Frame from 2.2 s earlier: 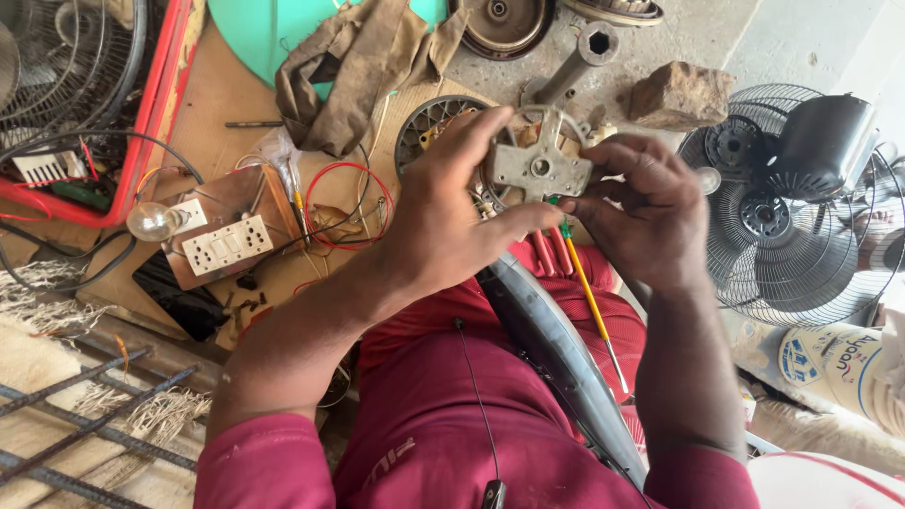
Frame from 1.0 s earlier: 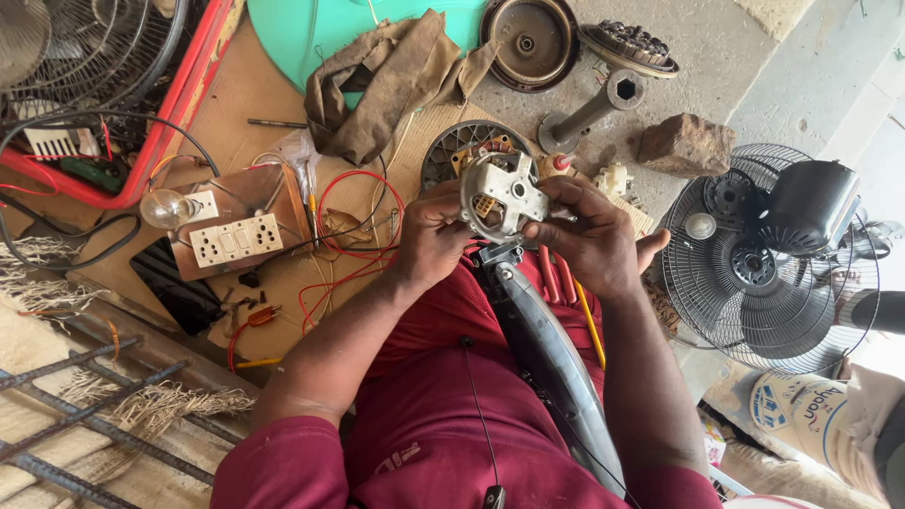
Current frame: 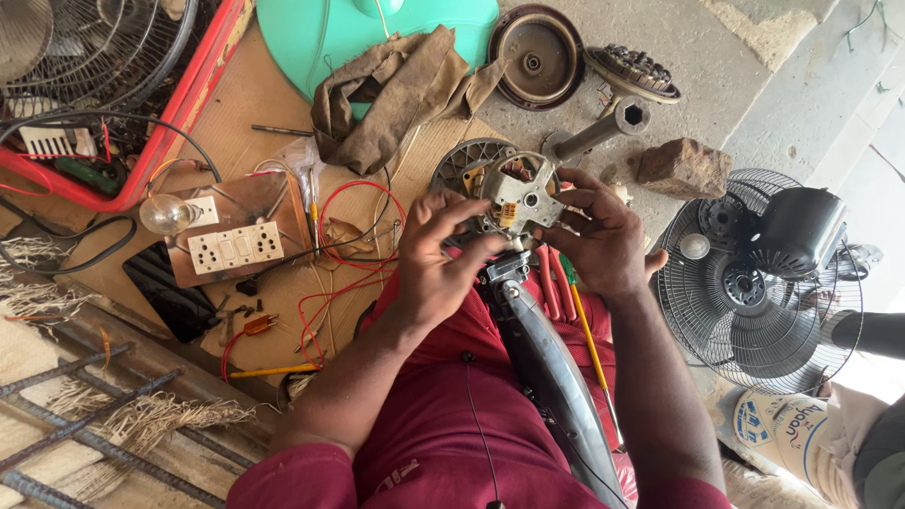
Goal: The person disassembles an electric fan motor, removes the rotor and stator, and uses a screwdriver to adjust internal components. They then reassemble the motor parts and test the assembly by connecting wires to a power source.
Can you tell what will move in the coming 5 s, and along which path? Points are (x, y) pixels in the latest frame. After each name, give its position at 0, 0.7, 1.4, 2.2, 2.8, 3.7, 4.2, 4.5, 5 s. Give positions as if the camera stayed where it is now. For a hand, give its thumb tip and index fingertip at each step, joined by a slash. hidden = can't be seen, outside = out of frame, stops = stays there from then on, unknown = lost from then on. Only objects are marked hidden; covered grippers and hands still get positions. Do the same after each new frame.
silver motor end cover: (522, 194) (519, 193) (523, 185) (513, 198) (507, 204) (507, 204) (504, 196) stops
fan motor body with shaft: (488, 184) (488, 184) (488, 184) (488, 184) (487, 193) (487, 206) stops
left hand: (494, 241)/(484, 210) (496, 257)/(493, 235) (531, 262)/(524, 227) (512, 226)/(506, 203) (526, 227)/(521, 203) (486, 212)/(475, 198) (484, 205)/(472, 187) (484, 206)/(467, 184) (484, 210)/(462, 183)
right hand: (542, 234)/(551, 202) (545, 221)/(554, 186) (556, 206)/(559, 165) (516, 243)/(496, 156) (509, 245)/(495, 165) (524, 217)/(493, 164) (525, 214)/(495, 160) (512, 216)/(497, 160) (488, 218)/(481, 169)

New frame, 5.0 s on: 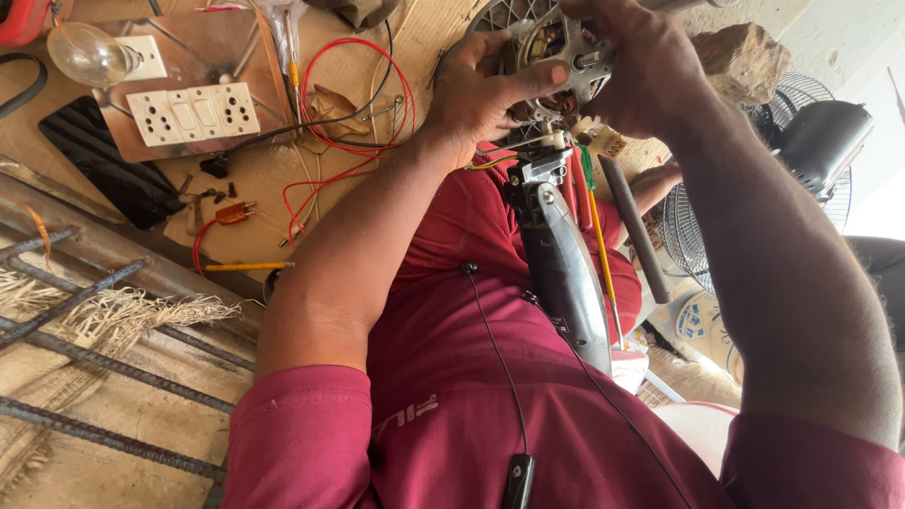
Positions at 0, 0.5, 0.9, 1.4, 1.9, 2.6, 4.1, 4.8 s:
fan motor body with shaft: (547, 69) (552, 61) (566, 56) (575, 52) (580, 59) (578, 63) (556, 64) (546, 63)
red-handled pliers: (575, 181) (575, 181) (575, 145) (669, 143) (702, 116) (644, 132) (674, 119) (620, 107)
left hand: (550, 77)/(510, 37) (552, 59)/(512, 26) (549, 51)/(517, 18) (552, 50)/(527, 18) (554, 52)/(529, 22) (554, 56)/(535, 22) (588, 124)/(540, 34) (571, 114)/(510, 13)
right hand: (553, 89)/(552, 16) (603, 102)/(625, 26) (552, 169)/(570, 176) (661, 210)/(655, 160) (666, 166)/(717, 89) (638, 150)/(641, 112) (678, 175)/(654, 135) (613, 159)/(618, 103)

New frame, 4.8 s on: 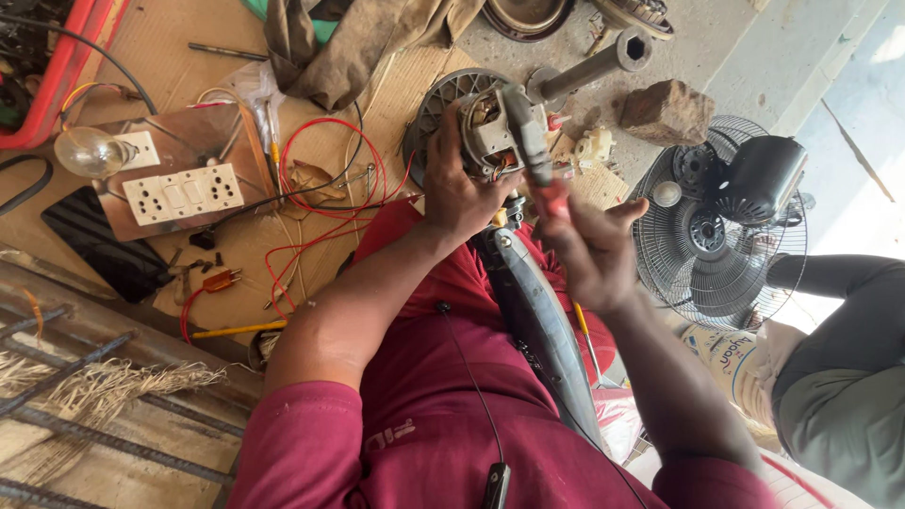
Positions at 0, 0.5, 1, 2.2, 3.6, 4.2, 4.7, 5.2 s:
silver motor end cover: (498, 130) (508, 125) (513, 131) (507, 117) (494, 117) (506, 118) (487, 145) (475, 224)
fan motor body with shaft: (486, 137) (496, 132) (500, 139) (498, 127) (482, 126) (489, 123) (481, 159) (532, 207)
red-handled pliers: (543, 177) (590, 173) (537, 230) (538, 225) (538, 225) (538, 225) hidden hidden
black fan stand column: (540, 325) (540, 325) (540, 325) (540, 325) (540, 325) (540, 325) (522, 338) (528, 349)
left hand: (519, 173)/(452, 98) (520, 178)/(461, 101) (499, 138)/(485, 115) (491, 142)/(469, 99) (485, 147)/(458, 98) (496, 129)/(472, 98) (469, 167)/(473, 127) (464, 257)/(542, 131)
right hand: (551, 216)/(549, 167) (595, 204)/(570, 213) (551, 211)/(562, 205) (515, 136)/(522, 116) (502, 120)/(539, 141) (562, 125)/(537, 145) (559, 187)/(514, 189) (541, 171)/(496, 156)

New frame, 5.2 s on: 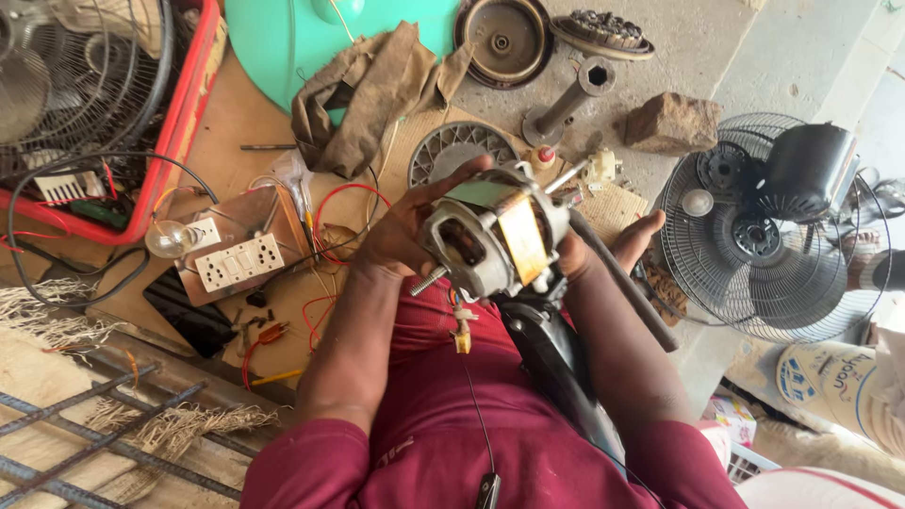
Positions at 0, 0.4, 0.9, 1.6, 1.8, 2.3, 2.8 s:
silver motor end cover: (464, 252) (497, 246) hidden hidden hidden (448, 246) (436, 246)
fan motor body with shaft: (512, 229) (558, 240) (531, 225) (494, 231) (496, 232) (473, 223) (468, 224)
black fan stand column: (559, 370) (578, 389) (573, 376) (570, 371) (552, 349) (527, 326) (523, 324)
left hand: (427, 276)/(484, 164) (471, 234)/(480, 218) (540, 208)/(519, 188) (508, 204)/(494, 214) (510, 197)/(488, 218) (489, 183)/(441, 207) (488, 182)/(430, 198)
right hand: (526, 197)/(495, 192) (649, 261)/(575, 203) (538, 281)/(549, 179) (567, 234)/(587, 184) (558, 226)/(557, 195) (538, 179)/(535, 175) (532, 179)/(521, 165)

